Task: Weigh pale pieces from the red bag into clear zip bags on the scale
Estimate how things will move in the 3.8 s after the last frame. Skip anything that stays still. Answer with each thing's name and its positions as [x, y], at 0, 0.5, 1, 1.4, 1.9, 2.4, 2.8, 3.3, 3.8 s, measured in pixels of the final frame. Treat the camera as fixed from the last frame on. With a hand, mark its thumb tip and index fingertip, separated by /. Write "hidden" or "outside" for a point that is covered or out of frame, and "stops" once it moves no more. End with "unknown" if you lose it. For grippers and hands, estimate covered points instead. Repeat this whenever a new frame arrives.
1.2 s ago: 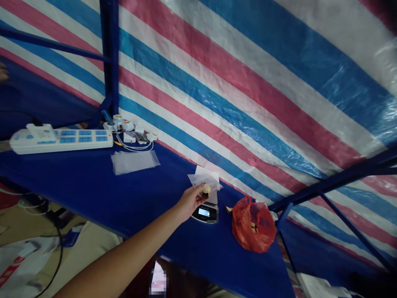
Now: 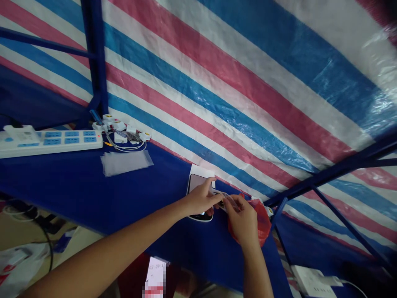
clear zip bag: [220, 196] [220, 208] [211, 186] [211, 191] stops
left hand: [224, 195]/[219, 186] [227, 186]/[219, 193] [188, 160]/[188, 166] [178, 179]/[178, 182] [179, 183]/[179, 186] stops
right hand: [226, 198]/[226, 200] [227, 202]/[229, 194] [222, 180]/[222, 185] [226, 204]/[224, 201] [245, 209]/[245, 204] [227, 201]/[225, 204] [223, 217]/[221, 214] [256, 208]/[254, 212] [247, 206]/[246, 209]

